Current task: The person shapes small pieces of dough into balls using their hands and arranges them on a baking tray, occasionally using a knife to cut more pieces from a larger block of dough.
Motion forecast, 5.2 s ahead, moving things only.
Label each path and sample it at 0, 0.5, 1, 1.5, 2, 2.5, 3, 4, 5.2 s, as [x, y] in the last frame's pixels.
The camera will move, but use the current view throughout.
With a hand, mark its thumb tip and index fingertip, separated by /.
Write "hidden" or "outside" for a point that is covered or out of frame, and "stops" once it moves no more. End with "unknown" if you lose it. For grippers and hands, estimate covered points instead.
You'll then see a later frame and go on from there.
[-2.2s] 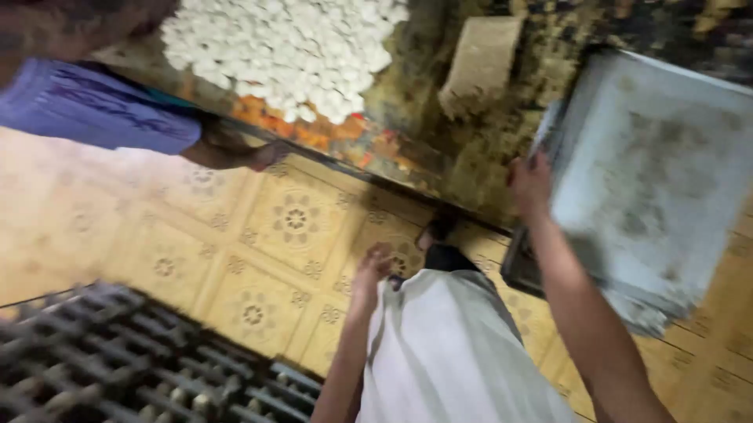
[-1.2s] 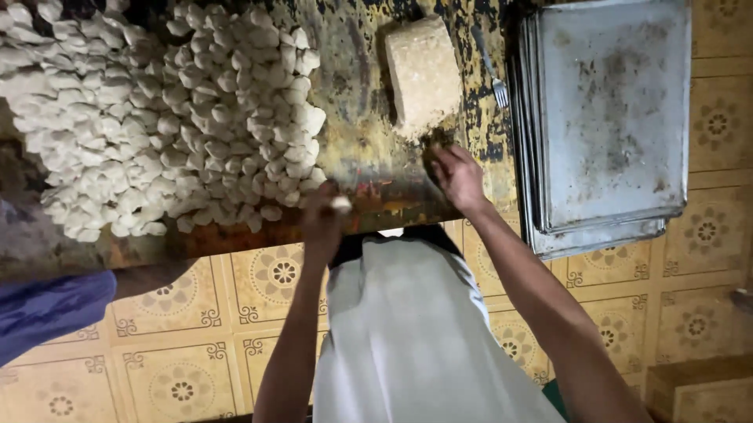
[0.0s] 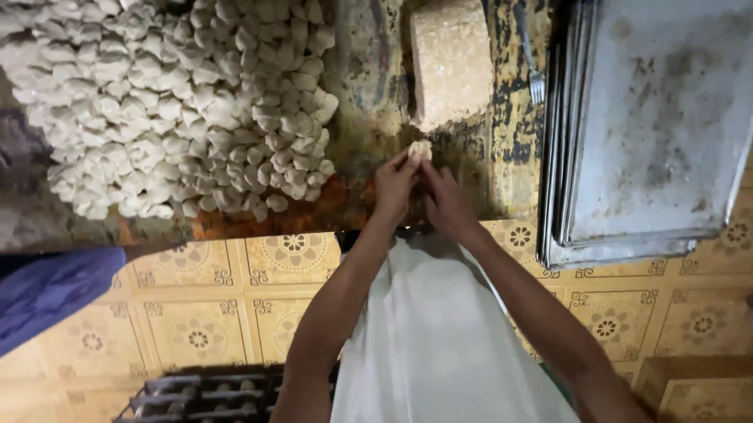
small white dough piece: [420, 152] [423, 177] [441, 175] [448, 177] [456, 179] [632, 20] [626, 38] stops
left hand: [421, 152]/[415, 148] [426, 183]/[426, 168] [444, 176]/[445, 160] [455, 193]/[455, 174] [430, 168]/[431, 147] [412, 165]/[411, 157] [334, 115]/[328, 109] [446, 166]/[442, 158] [447, 176]/[450, 167]
right hand: [427, 198]/[420, 160] [433, 195]/[428, 173] [456, 170]/[450, 166] [451, 182]/[452, 177] [468, 178]/[469, 167] [637, 33]/[627, 41] [496, 140]/[496, 135] [466, 136]/[467, 134] [458, 177]/[453, 168]

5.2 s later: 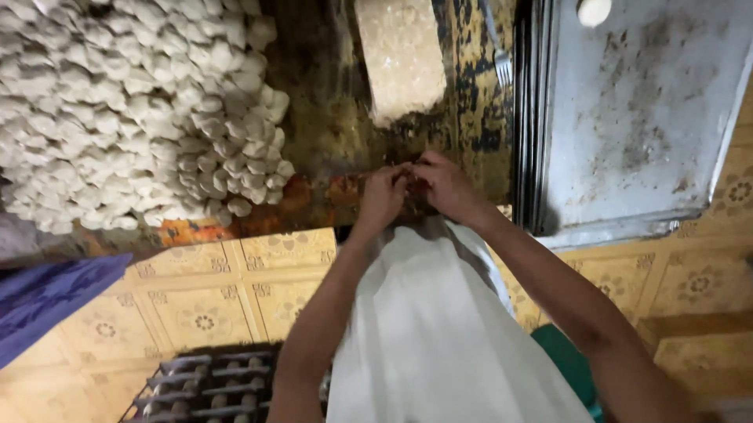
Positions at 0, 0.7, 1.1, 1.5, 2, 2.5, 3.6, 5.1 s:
small white dough piece: [408, 175] [408, 182] [505, 125] [586, 39] [591, 47] stops
small white dough piece: hidden hidden hidden hidden [295, 163] [393, 182] [398, 173] [555, 92]
left hand: [405, 180]/[408, 169] [354, 201]/[350, 177] [314, 176]/[309, 172] [364, 176]/[357, 162] [302, 173]/[294, 158] [397, 184]/[393, 175] [398, 179]/[400, 159] [375, 184]/[370, 174]
right hand: [415, 182]/[409, 172] [409, 186]/[414, 176] [512, 133]/[516, 122] [584, 67]/[600, 42] [438, 115]/[443, 104] [429, 117]/[438, 123] [405, 178]/[401, 160] [541, 106]/[539, 103]

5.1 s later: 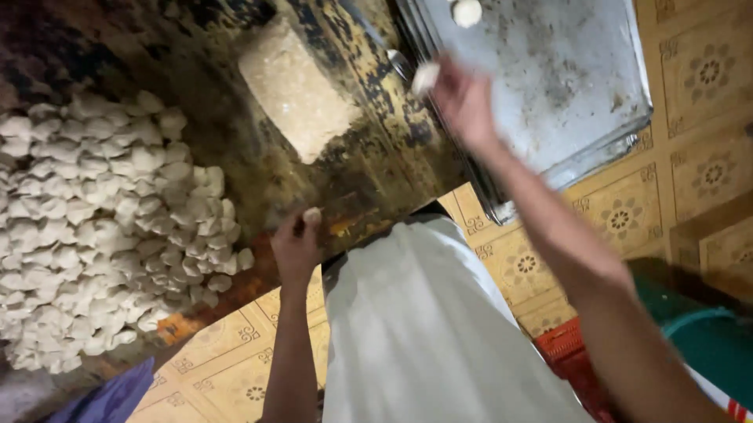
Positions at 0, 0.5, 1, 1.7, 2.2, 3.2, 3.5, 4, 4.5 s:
small white dough piece: [425, 79] outside stops
small white dough piece: [312, 216] [336, 214] [324, 218] [336, 180] [334, 196] [353, 193] [359, 202] outside [476, 19]
left hand: [316, 218]/[309, 210] [341, 219]/[334, 203] [329, 227]/[323, 214] [333, 181]/[334, 178] [332, 202]/[331, 188] [365, 218]/[351, 190] [314, 200]/[302, 182] [270, 257]/[258, 244] [282, 222]/[277, 220]
right hand: [426, 93]/[426, 90] [469, 13]/[463, 5] [342, 131]/[347, 128] [353, 186]/[338, 176] [339, 203]/[329, 189] [367, 192]/[362, 186] [365, 201]/[364, 189] [486, 21]/outside [355, 150]/[356, 140]

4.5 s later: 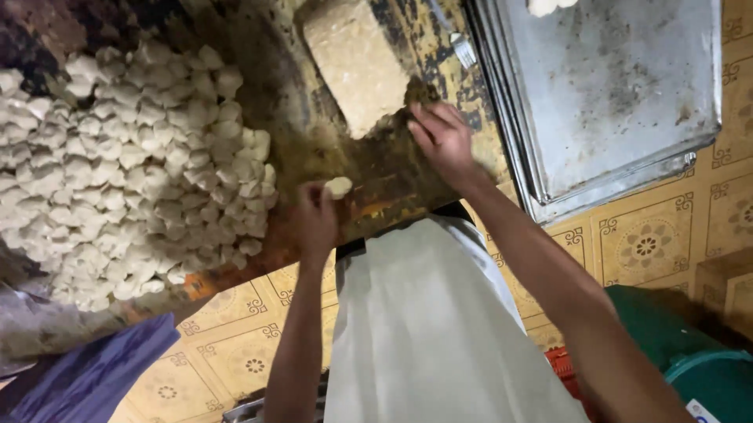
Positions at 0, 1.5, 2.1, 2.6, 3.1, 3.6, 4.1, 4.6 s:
small white dough piece: [338, 187] hidden [348, 168] [371, 172] [350, 169] [384, 170] [399, 171] [401, 178]
left hand: [323, 188]/[319, 186] [347, 223]/[344, 214] [348, 180]/[349, 166] [372, 171]/[362, 157] [361, 183]/[346, 165] [389, 176]/[386, 155] [397, 180]/[399, 161] [410, 205]/[405, 183]
right hand: [408, 123]/[410, 113] [319, 179]/[318, 175] [366, 180]/[349, 174] [379, 169]/[367, 152] [394, 206]/[364, 182] [393, 167]/[375, 153] [407, 174]/[399, 166] [411, 183]/[410, 175]

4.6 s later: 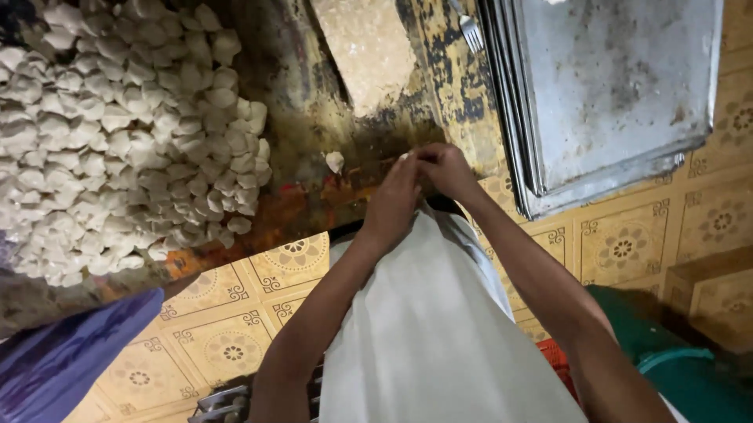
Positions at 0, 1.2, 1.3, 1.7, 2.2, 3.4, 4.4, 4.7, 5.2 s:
small white dough piece: [406, 157] hidden hidden hidden outside stops
small white dough piece: [334, 161] [381, 170] [378, 173] [354, 182] [385, 152] [387, 145] [403, 174] [401, 176] [399, 179]
left hand: [413, 185]/[410, 163] [396, 169]/[386, 147] [388, 171]/[383, 158] [362, 188]/[357, 168] [388, 153]/[383, 147] [382, 150]/[379, 140] [401, 173]/[405, 160] [406, 179]/[410, 168] [379, 156]/[377, 127]
right hand: [414, 165]/[413, 157] outside [544, 26]/[532, 18] [402, 88]/[407, 87] [413, 105]/[410, 105] [388, 145]/[396, 122] [413, 175]/[405, 168] [409, 176]/[408, 170] [412, 175]/[412, 164]

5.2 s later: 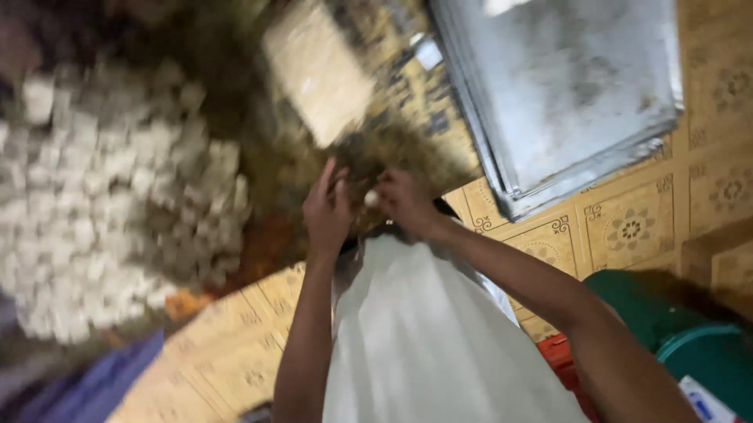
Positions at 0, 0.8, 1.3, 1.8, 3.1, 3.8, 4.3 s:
small white dough piece: [372, 199] outside stops
small white dough piece: hidden hidden hidden [270, 198] [328, 187] [368, 176] [357, 178]
left hand: [339, 185]/[332, 159] [323, 175]/[323, 165] [198, 168]/[182, 148] [267, 219]/[252, 199] [334, 194]/[326, 178] [358, 177]/[362, 167] [353, 196]/[354, 169]
right hand: [378, 196]/[377, 185] [557, 3]/outside [355, 193]/[352, 196] [342, 127]/[348, 126] [329, 192]/[323, 177] [368, 174]/[367, 167] [365, 177]/[366, 170]

